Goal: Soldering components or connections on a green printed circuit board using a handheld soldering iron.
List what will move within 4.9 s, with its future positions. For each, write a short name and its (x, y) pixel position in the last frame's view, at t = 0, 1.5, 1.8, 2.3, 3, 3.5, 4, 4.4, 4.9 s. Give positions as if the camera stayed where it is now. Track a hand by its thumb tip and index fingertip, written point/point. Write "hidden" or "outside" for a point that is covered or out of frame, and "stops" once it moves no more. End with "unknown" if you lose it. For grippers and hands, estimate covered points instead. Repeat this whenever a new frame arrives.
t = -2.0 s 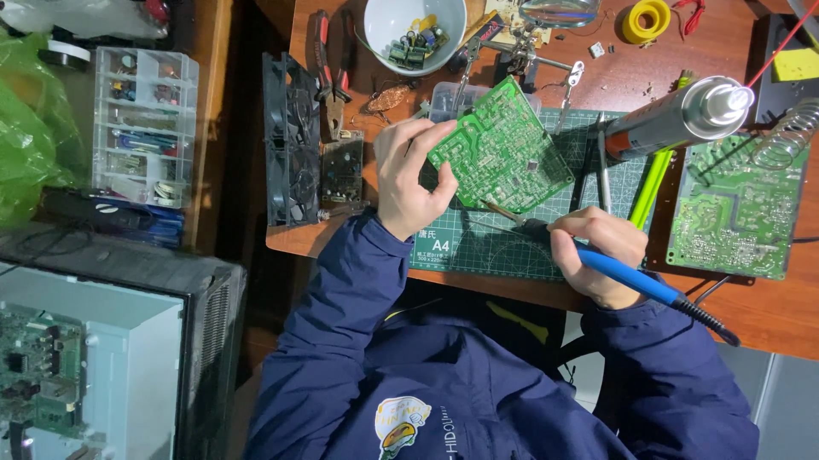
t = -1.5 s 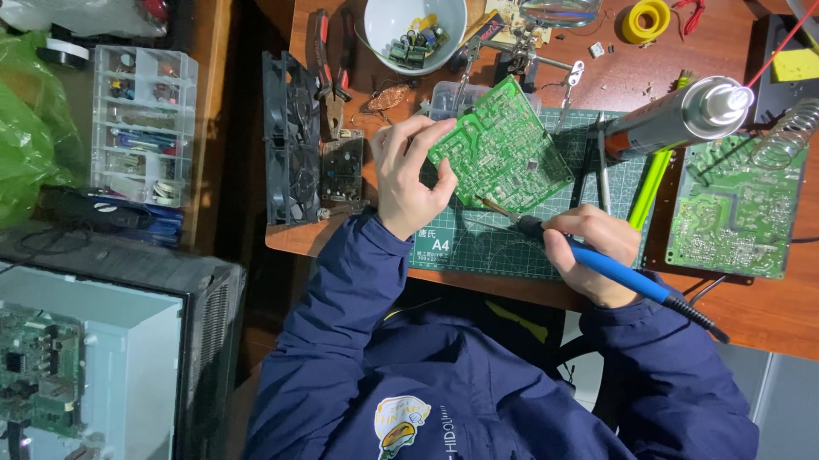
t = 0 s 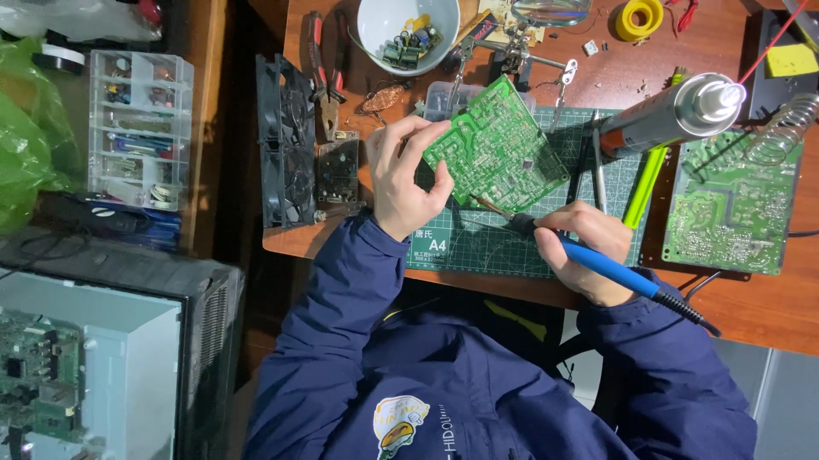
blue-handled soldering iron: (589, 258) (585, 258) (583, 258) (591, 252) (688, 244) (696, 242) (679, 244) (652, 256) (631, 270)
left hand: (437, 162)/(449, 124) (449, 155)/(443, 124) (455, 158)/(445, 129) (452, 154)/(448, 132) (516, 213)/(501, 168) (515, 214)/(520, 170) (511, 206)/(510, 170) (499, 202)/(498, 173) (492, 203)/(497, 174)
right hand: (541, 225)/(537, 230) (530, 230)/(533, 227) (528, 236)/(530, 231) (532, 233)/(541, 219) (655, 201)/(646, 208) (669, 201)/(657, 210) (643, 201)/(646, 225) (616, 216)/(620, 240) (590, 233)/(595, 248)

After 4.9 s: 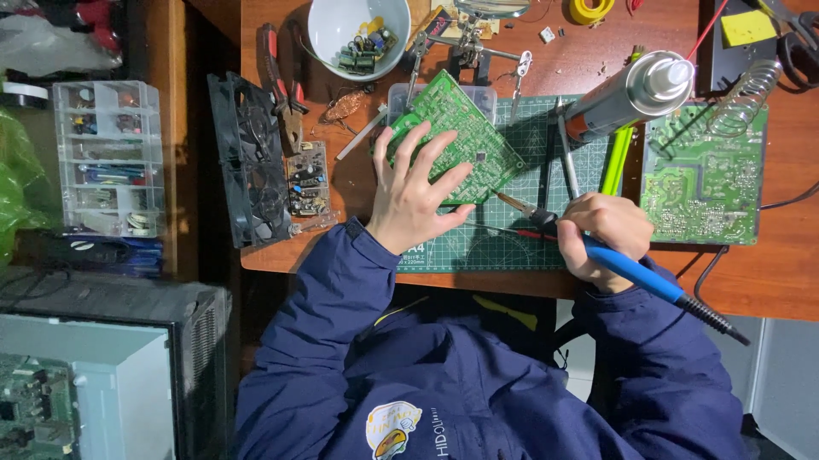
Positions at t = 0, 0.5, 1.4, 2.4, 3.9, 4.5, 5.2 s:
blue-handled soldering iron: (604, 256) (588, 263) (594, 260) (622, 226) (639, 213) (628, 222) (615, 223)
left hand: (466, 199)/(466, 170) (468, 199)/(466, 169) (468, 198)/(465, 169) (470, 202)/(464, 174) (472, 190)/(449, 158) stops
right hand: (560, 222)/(569, 236) (552, 234)/(555, 241) (558, 232)/(562, 241) (590, 189)/(583, 202) (601, 187)/(595, 186) (597, 188)/(589, 194) (587, 189)/(582, 197)

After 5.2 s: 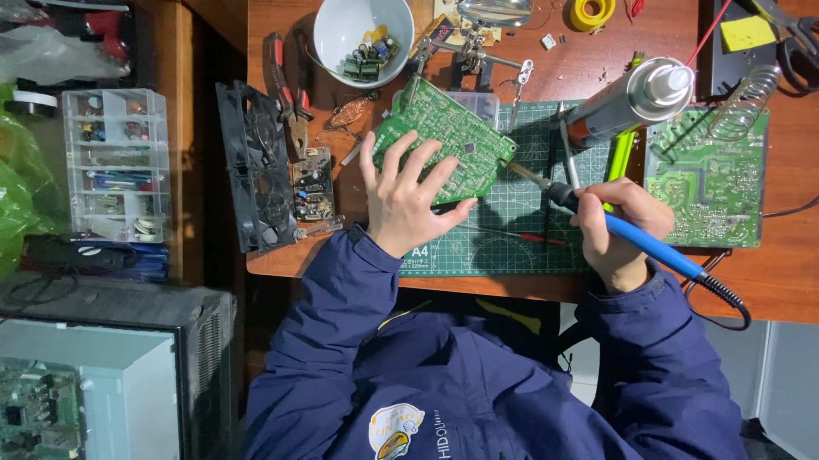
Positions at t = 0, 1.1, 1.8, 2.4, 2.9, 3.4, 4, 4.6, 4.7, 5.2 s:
blue-handled soldering iron: (617, 226) (616, 227) (611, 229) (613, 231) (610, 234) (608, 235) (608, 234) (604, 231) (602, 230) (598, 234)
right hand: (589, 193)/(584, 201) (589, 194)/(584, 201) (583, 198)/(581, 201) (588, 199)/(584, 201) (583, 200)/(581, 204) (582, 200)/(579, 206) (581, 200)/(577, 204) (575, 200)/(578, 201) (571, 197)/(569, 196) (565, 201)/(565, 203)

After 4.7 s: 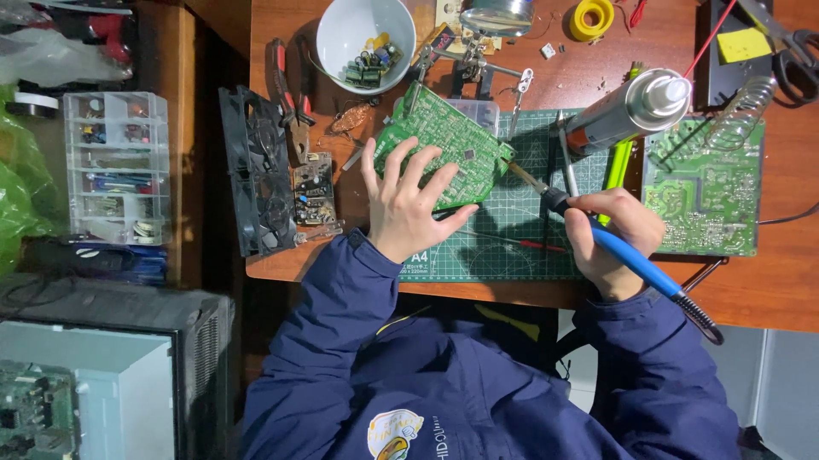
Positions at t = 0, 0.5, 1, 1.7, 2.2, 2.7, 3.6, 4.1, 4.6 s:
blue-handled soldering iron: (601, 238) (597, 242) (593, 238) (589, 238) (577, 236) (583, 239) (578, 237) (575, 236) (601, 242)
right hand: (570, 205)/(568, 204) (564, 209)/(564, 211) (561, 207)/(560, 206) (559, 208)/(558, 207) (546, 212)/(544, 205) (551, 210)/(550, 205) (544, 210)/(543, 200) (543, 210)/(541, 199) (569, 213)/(572, 202)

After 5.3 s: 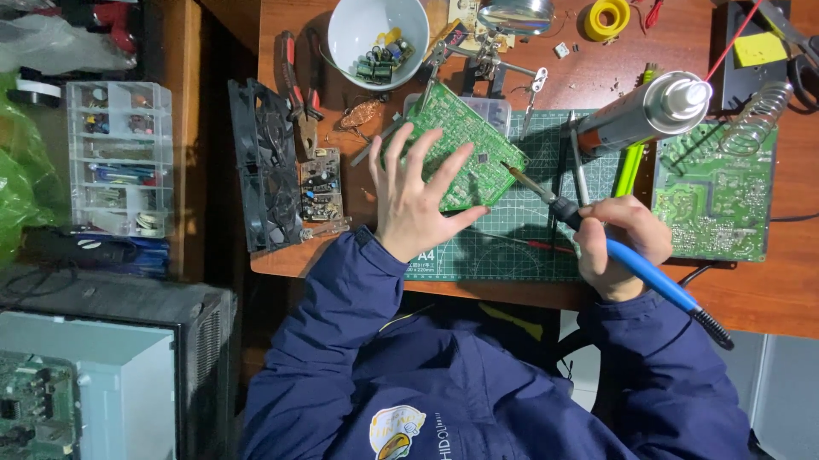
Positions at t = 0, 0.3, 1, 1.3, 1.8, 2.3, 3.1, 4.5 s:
blue-handled soldering iron: (613, 249) (607, 238) (597, 236) (598, 233) (592, 231) (590, 231) (590, 235) (591, 238)
left hand: (486, 205)/(471, 147) (480, 205)/(468, 149) (482, 206)/(467, 171) stops
right hand: (584, 212)/(580, 213) (579, 199)/(568, 202) (567, 204)/(557, 205) (573, 200)/(563, 203) (562, 203)/(559, 205) (559, 203)/(554, 204) stops

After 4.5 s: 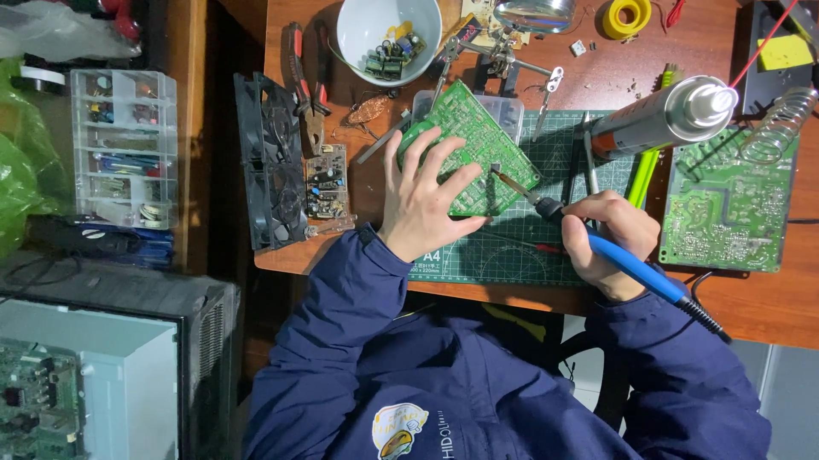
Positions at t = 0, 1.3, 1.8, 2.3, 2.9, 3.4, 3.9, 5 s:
right hand: (569, 213)/(564, 215) (558, 218)/(557, 216) (556, 221)/(554, 218) (554, 222)/(554, 220) (556, 224)/(557, 218) (553, 220)/(553, 218) (552, 222)/(552, 220) (551, 228)/(551, 225)

